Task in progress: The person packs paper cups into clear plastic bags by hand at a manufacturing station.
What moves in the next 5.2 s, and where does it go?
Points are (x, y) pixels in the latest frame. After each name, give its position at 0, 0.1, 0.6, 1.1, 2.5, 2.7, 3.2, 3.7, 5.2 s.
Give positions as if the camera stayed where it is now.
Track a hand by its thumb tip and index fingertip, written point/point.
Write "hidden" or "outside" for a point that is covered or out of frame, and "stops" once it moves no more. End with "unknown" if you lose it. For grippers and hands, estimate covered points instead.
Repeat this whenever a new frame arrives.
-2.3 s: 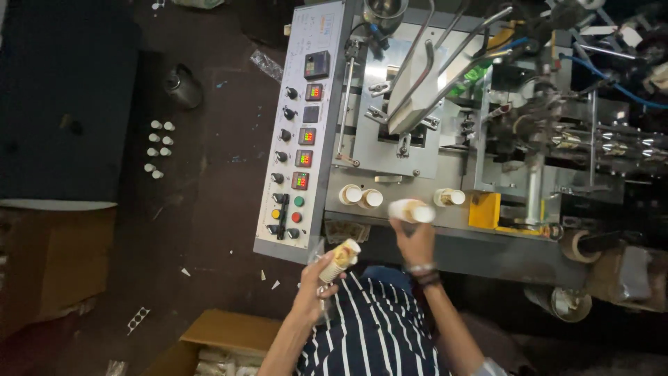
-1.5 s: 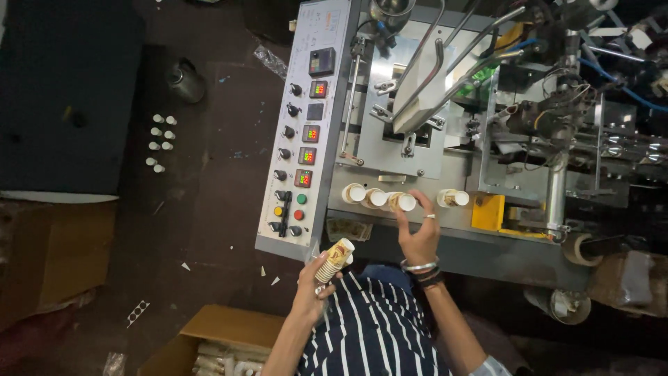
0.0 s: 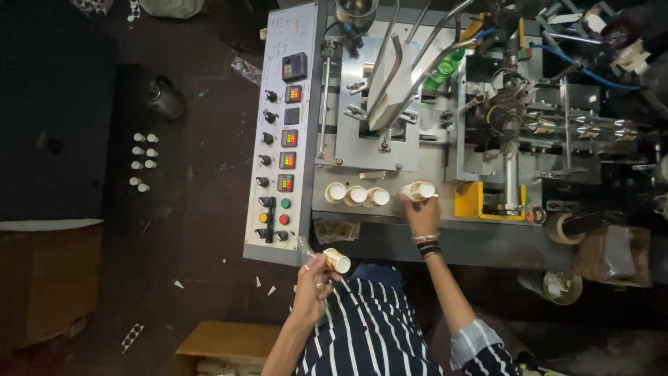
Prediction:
short stack of printed paper cups: (336, 260) (335, 262) (348, 265) (428, 270) (549, 289) (546, 289) (547, 287) (636, 262) outside
stack of paper cups: (420, 191) (410, 195) (396, 207) stops
clear plastic bag: (306, 251) (305, 250) (311, 251) (394, 249) (519, 271) (518, 271) (523, 270) (480, 264) (444, 260)
left hand: (322, 256)/(330, 260) (322, 255)/(330, 259) (335, 259)/(341, 258) (419, 269)/(421, 265) (542, 286)/(535, 278) (539, 285)/(533, 272) (539, 288)/(534, 270) (504, 274)/(493, 258) (460, 271)/(456, 259)
right hand: (403, 194)/(421, 183) (396, 201)/(413, 187) (396, 236)/(412, 217) (427, 283)/(427, 258) (561, 296)/(537, 272) (560, 297)/(535, 275) (559, 297)/(538, 275) (635, 268)/(636, 257) outside

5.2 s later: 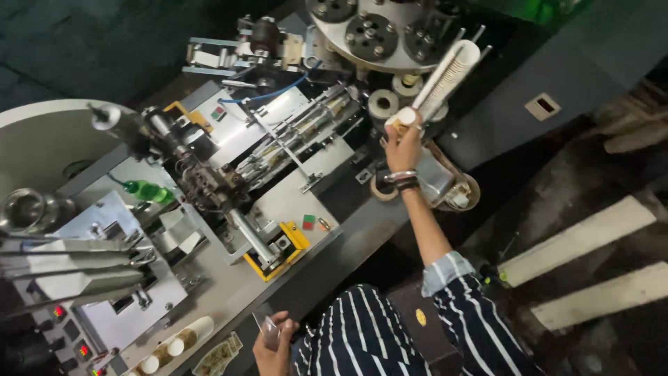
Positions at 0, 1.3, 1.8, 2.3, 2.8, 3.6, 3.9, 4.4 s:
short stack of printed paper cups: (397, 127) (400, 269) hidden hidden hidden hidden hidden hidden
clear plastic bag: (268, 329) (325, 291) (293, 317) (286, 321) (255, 341) hidden hidden hidden
few nested printed paper cups: (405, 119) (406, 263) hidden hidden hidden hidden hidden hidden
long stack of paper cups: (447, 79) (447, 79) (447, 79) (447, 79) (449, 68) (239, 347) (246, 324) outside
left hand: (289, 324)/(283, 314) (332, 295)/(323, 277) (302, 323)/(295, 311) (298, 322)/(293, 313) (266, 337)/(282, 333) (200, 358)/(192, 321) (247, 374)/(242, 354) outside
right hand: (388, 124)/(413, 107) (403, 265)/(402, 267) (431, 239)/(429, 246) (408, 246)/(410, 238) (424, 101)/(432, 70) (295, 339)/(273, 312) (245, 294)/(242, 253) (172, 356)/(174, 335)

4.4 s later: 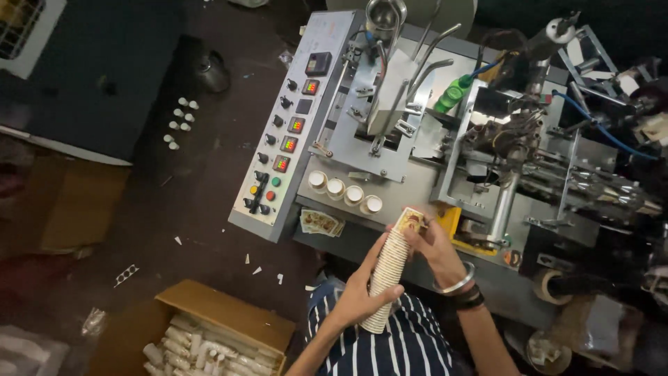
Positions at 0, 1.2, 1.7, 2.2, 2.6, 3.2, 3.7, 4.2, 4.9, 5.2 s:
clear plastic bag: hidden hidden hidden hidden hidden (336, 257) (314, 245) (315, 244) (338, 239) (351, 251)
long stack of paper cups: (390, 269) (346, 260) (320, 254) (324, 257) (348, 262) (375, 250) (327, 250) (329, 248) (362, 258) (394, 267)
small stack of paper cups: hidden (428, 206) (398, 199) (395, 198) (392, 197) (392, 197) hidden hidden hidden hidden
left hand: (401, 291)/(383, 234) (353, 269)/(354, 226) (327, 257)/(317, 218) (332, 260)/(324, 220) (340, 282)/(338, 234) (349, 259)/(354, 259) (326, 247)/(331, 247) (328, 245)/(332, 247) (346, 239)/(357, 248) (363, 246)/(391, 258)
right hand: (408, 229)/(403, 209) (415, 210)/(435, 196) (380, 205)/(401, 192) (381, 203)/(399, 189) (385, 227)/(391, 208) (371, 260)/(382, 243) (389, 212)/(413, 205) (402, 213)/(421, 199) (366, 268)/(381, 244) (372, 279)/(390, 256)

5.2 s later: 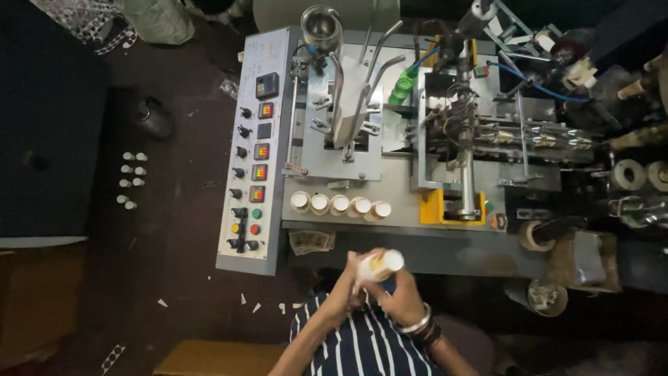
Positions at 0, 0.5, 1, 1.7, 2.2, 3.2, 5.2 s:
clear plastic bag: (337, 262) (364, 276) (389, 286) (418, 292) (388, 305) (383, 318) hidden
long stack of paper cups: (380, 266) (411, 203) (417, 193) stops
stack of paper cups: (380, 210) (380, 210) (380, 210) (380, 210) (380, 210) (383, 329) hidden
left hand: (347, 254)/(377, 259) (350, 263)/(356, 267) (379, 264)/(383, 268) (415, 271)/(416, 277) (398, 281)/(398, 282) (385, 265)/(388, 263) unknown
right hand: (364, 284)/(375, 257) (396, 209)/(419, 197) (390, 254)/(391, 264) (430, 248)/(428, 265) (413, 270)/(408, 276) (387, 273)/(380, 286) (592, 265)/(592, 263)

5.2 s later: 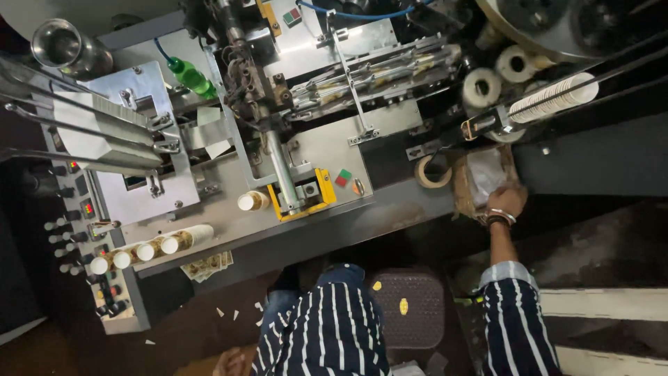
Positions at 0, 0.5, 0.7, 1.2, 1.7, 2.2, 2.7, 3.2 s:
clear plastic bag: (486, 175) (411, 221) (319, 269) (244, 299) (229, 283) (208, 307) (222, 341) hidden
right hand: (500, 186)/(501, 184) (429, 210)/(424, 217) (331, 250)/(328, 255) (263, 321)/(263, 321) (222, 286)/(218, 260) (207, 251)/(191, 258) (223, 264)/(228, 276) (283, 224)/(283, 233)

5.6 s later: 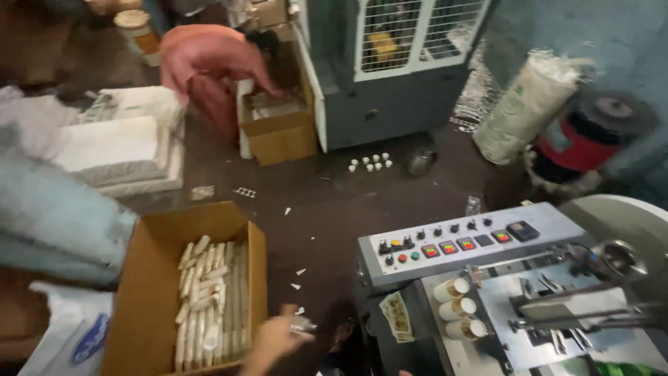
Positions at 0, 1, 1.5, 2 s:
left hand: (312, 337)/(295, 313) (420, 371)/outside outside outside

